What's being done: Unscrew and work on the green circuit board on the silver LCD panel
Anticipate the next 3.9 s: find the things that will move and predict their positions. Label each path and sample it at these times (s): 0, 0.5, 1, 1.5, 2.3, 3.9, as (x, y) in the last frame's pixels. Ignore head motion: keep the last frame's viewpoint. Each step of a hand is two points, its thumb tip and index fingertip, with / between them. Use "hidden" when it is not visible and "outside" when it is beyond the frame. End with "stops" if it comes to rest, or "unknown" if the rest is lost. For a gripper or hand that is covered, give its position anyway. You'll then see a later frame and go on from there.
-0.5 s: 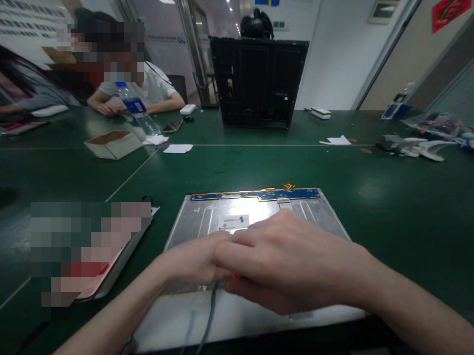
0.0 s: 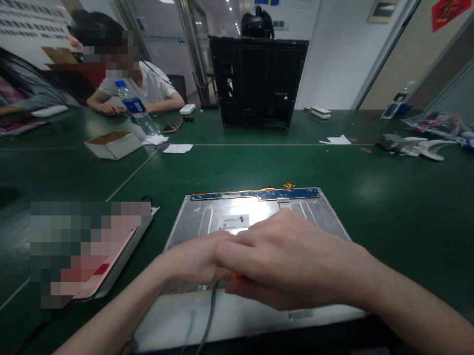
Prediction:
left hand: (234, 271)/(250, 269) (233, 272)/(248, 267) (234, 272)/(246, 267) (235, 274)/(242, 273) (231, 276)/(237, 278) (236, 277)/(249, 270)
right hand: (230, 284)/(227, 269) (236, 281)/(228, 273) (240, 280)/(226, 273) (241, 279)/(227, 272) (232, 279)/(229, 266) (243, 282)/(232, 275)

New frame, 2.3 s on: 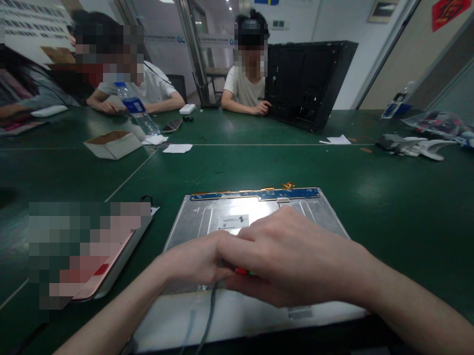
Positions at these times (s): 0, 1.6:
left hand: (231, 276)/(237, 278) (236, 277)/(249, 270)
right hand: (232, 279)/(229, 265) (243, 282)/(232, 275)

